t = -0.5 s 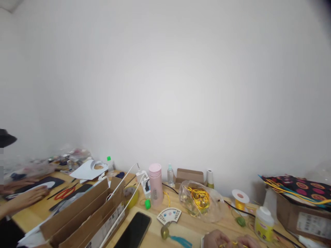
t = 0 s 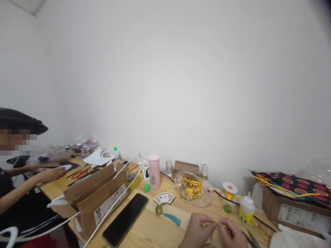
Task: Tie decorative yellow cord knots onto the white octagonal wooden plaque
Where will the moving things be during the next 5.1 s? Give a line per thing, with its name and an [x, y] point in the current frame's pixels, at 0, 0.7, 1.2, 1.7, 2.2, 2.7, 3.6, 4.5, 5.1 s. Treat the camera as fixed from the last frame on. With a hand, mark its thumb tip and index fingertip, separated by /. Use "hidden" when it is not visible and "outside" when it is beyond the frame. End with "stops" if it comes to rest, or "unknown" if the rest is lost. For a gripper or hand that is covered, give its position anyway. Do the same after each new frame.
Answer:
white octagonal wooden plaque: [206, 236] [207, 230] [206, 229] [208, 232] [208, 233] [207, 231] [204, 232] stops
left hand: [214, 224]/[216, 223] [214, 216]/[214, 219] [214, 215]/[214, 220] [216, 217]/[213, 219] [217, 220]/[217, 221] [214, 218]/[215, 218] [213, 218]/[215, 218] [214, 220]/[217, 221] [215, 220]/[217, 224]

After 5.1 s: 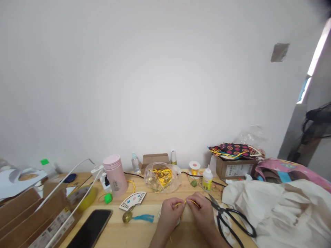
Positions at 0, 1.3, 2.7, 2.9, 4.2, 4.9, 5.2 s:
right hand: [188, 199]/[186, 204] [188, 198]/[186, 203] [187, 199]/[186, 205] [187, 198]/[186, 204] [187, 199]/[186, 205] [186, 201]/[184, 195] [186, 200]/[185, 209]

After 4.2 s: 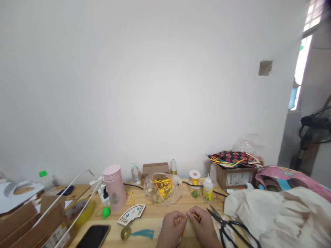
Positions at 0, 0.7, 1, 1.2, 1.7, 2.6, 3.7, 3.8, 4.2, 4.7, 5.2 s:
white octagonal wooden plaque: [178, 238] [178, 238] [178, 238] [178, 238] [178, 236] [180, 236] [181, 234] [182, 235] [181, 234] [179, 235] [162, 226]
right hand: [188, 211]/[187, 218] [187, 213]/[185, 207] [187, 212]/[186, 222] [187, 211]/[188, 221] [188, 208]/[190, 219] [188, 210]/[191, 221] [188, 215]/[187, 218] [190, 216]/[188, 218] [189, 210]/[191, 217] [190, 208]/[195, 218] [192, 205]/[196, 217]

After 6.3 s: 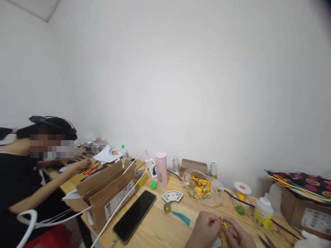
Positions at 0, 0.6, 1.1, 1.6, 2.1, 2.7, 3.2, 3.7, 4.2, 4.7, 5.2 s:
yellow cord: [223, 223] [223, 231] [221, 228] [222, 224] [224, 224] [224, 224] [225, 224] [227, 224] [228, 221] [225, 225] [227, 225]
white octagonal wooden plaque: [217, 242] [217, 244] [215, 239] [215, 239] [217, 239] [217, 240] [219, 243] [218, 239] [215, 234] [216, 238] [217, 240]
left hand: [218, 222]/[225, 234] [224, 219]/[229, 232] [222, 216]/[226, 225] [220, 218]/[222, 213] [224, 221]/[224, 208] [224, 221]/[225, 213] [232, 226]/[231, 223] [229, 221]/[228, 219] [226, 217]/[224, 216] [226, 217]/[226, 222] [231, 225]/[229, 225]
right hand: [222, 227]/[219, 218] [225, 227]/[225, 225] [224, 225]/[223, 225] [226, 225]/[222, 220] [228, 223]/[223, 219] [225, 221]/[227, 225] [230, 219]/[229, 224] [234, 217]/[235, 222] [247, 212]/[244, 208] [229, 221]/[222, 221] [231, 217]/[227, 222]

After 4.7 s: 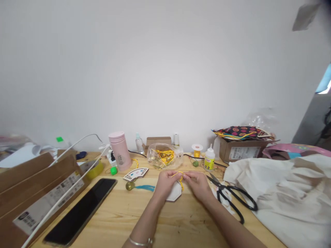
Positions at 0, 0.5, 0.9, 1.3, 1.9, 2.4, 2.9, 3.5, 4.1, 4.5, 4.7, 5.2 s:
yellow cord: [182, 179] [183, 179] [184, 178] [185, 178] [184, 177] [185, 178] [186, 177] [189, 179] [189, 180] [188, 178] [189, 178] [189, 181]
white octagonal wooden plaque: [174, 192] [176, 193] [176, 193] [176, 193] [176, 192] [176, 192] [176, 192] [178, 195] stops
left hand: [182, 173]/[183, 177] [186, 177]/[185, 178] [184, 174]/[186, 177] [184, 175]/[186, 178] [183, 175]/[184, 179] [184, 175]/[184, 178] [185, 175]/[186, 177] [189, 180]/[190, 182] [189, 180]/[190, 182] [189, 181]/[189, 182] [190, 182]/[190, 183] [189, 180]/[191, 181]
right hand: [184, 174]/[179, 177] [186, 171]/[184, 176] [188, 169]/[184, 172] [189, 169]/[187, 171] [191, 168]/[189, 170] [190, 168]/[189, 169] [191, 167]/[191, 168] [190, 169]/[190, 171] [189, 169]/[188, 170] [190, 168]/[188, 170] [189, 169]/[189, 172] [190, 168]/[189, 169]

